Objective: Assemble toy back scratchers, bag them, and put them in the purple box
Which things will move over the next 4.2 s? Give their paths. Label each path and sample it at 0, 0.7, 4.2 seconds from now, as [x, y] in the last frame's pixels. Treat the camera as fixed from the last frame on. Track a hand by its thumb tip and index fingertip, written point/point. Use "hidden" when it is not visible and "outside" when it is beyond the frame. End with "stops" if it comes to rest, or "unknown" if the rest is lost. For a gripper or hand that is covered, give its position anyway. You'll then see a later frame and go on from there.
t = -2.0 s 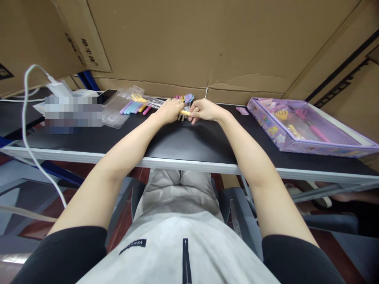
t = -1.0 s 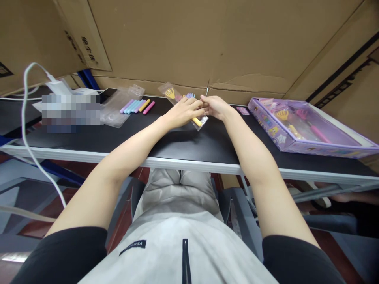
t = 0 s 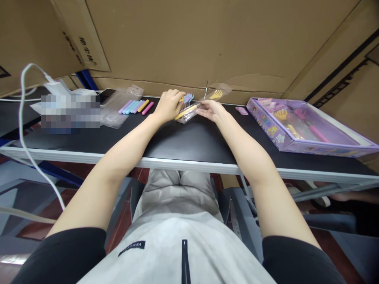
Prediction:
yellow back scratcher: [198, 105] [195, 106] [174, 116]
clear plastic bag: [203, 103] [202, 104] [181, 115]
small purple header card: [242, 110] [242, 110] [242, 102]
left hand: [182, 102]/[186, 97] [187, 116]/[191, 108] unknown
right hand: [200, 103]/[201, 100] [194, 106]/[193, 105] [245, 106]/[242, 102]

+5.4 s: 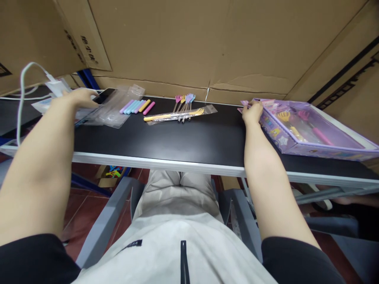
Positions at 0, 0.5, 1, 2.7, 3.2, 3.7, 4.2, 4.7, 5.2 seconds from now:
clear plastic bag: [182, 115] [182, 115] [182, 115] [176, 116] stops
small purple header card: [245, 103] [241, 103] [225, 110] [216, 103] [211, 104] stops
right hand: [246, 107]/[244, 104] [241, 107]/[241, 102] [228, 116]/[224, 111] [207, 109]/[210, 106] [207, 110]/[209, 103] [208, 110]/[209, 105] [209, 113]/[209, 104] [207, 111]/[209, 105] [201, 112]/[208, 107]

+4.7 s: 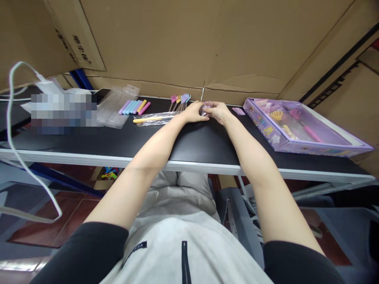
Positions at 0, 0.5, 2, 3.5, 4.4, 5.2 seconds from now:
right hand: [202, 110]/[204, 105] [197, 111]/[203, 106] [205, 111]/[214, 105] [205, 112]/[208, 108] [201, 109]/[206, 108] [202, 110]/[203, 110]

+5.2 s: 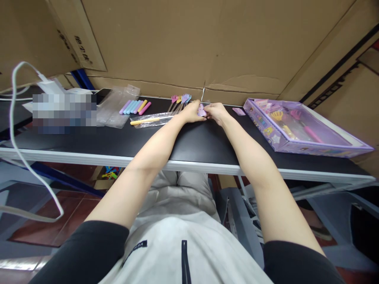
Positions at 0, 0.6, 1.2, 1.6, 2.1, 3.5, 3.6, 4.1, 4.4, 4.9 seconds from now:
yellow back scratcher: [162, 119] [165, 117] [164, 117] [164, 117] [164, 117] [181, 101] [169, 90] [162, 92] [164, 95] [163, 91]
clear plastic bag: [168, 118] [170, 116] [170, 116] [170, 116] [169, 116] [184, 93] [165, 85] [155, 92] [158, 94] [155, 91]
small purple header card: [202, 110] [202, 107] [200, 108] [199, 108] [200, 107] [197, 68] [159, 50] [129, 77] [138, 80] [127, 76]
left hand: [202, 120]/[202, 108] [199, 119]/[197, 107] [198, 118]/[196, 105] [198, 118]/[197, 105] [198, 116]/[197, 102] [180, 99]/[178, 96] [172, 86]/[169, 87] [165, 81]/[167, 88] [169, 82]/[172, 90] [173, 83]/[171, 87]
right hand: [202, 110]/[203, 110] [207, 105]/[208, 104] [200, 106]/[201, 108] [200, 109]/[198, 110] [200, 104]/[201, 98] [202, 93]/[205, 83] [192, 98]/[194, 86] [185, 106]/[181, 103] [181, 107]/[182, 106] [178, 108]/[184, 102]

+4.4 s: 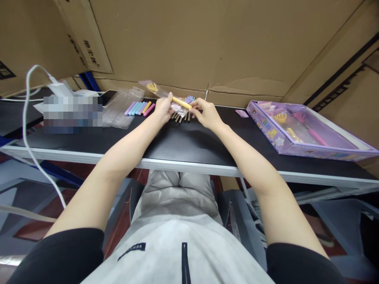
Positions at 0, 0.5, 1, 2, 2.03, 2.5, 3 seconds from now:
small purple header card: [143, 83] [133, 78] [128, 74] [130, 79] [132, 82] [131, 87] [133, 86]
left hand: [174, 85]/[176, 92] [177, 85]/[175, 90] [175, 83]/[174, 88] [161, 80]/[165, 86] [159, 81]/[162, 87] [143, 85]/[151, 87] [147, 86]/[152, 86]
right hand: [185, 109]/[186, 108] [182, 110]/[188, 104] [189, 108]/[192, 98] [190, 102]/[195, 105] [190, 102]/[195, 105] [191, 105]/[196, 107] [193, 103]/[198, 105]

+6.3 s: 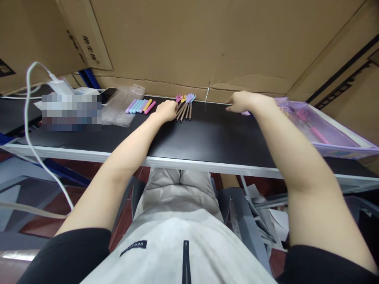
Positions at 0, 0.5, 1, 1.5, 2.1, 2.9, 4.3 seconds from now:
pink handle: [150, 107] [150, 107] [150, 107] [152, 104] [157, 107] [159, 106] [174, 101]
metal shaft with pink claw: [178, 101] [178, 101] [178, 101] [178, 101] [173, 105] [165, 106] [208, 104]
left hand: [173, 113]/[177, 112] [175, 114]/[178, 114] [173, 115]/[178, 114] [155, 104]/[150, 103] [157, 110]/[155, 106] [159, 110]/[157, 107] [168, 106]/[174, 101]

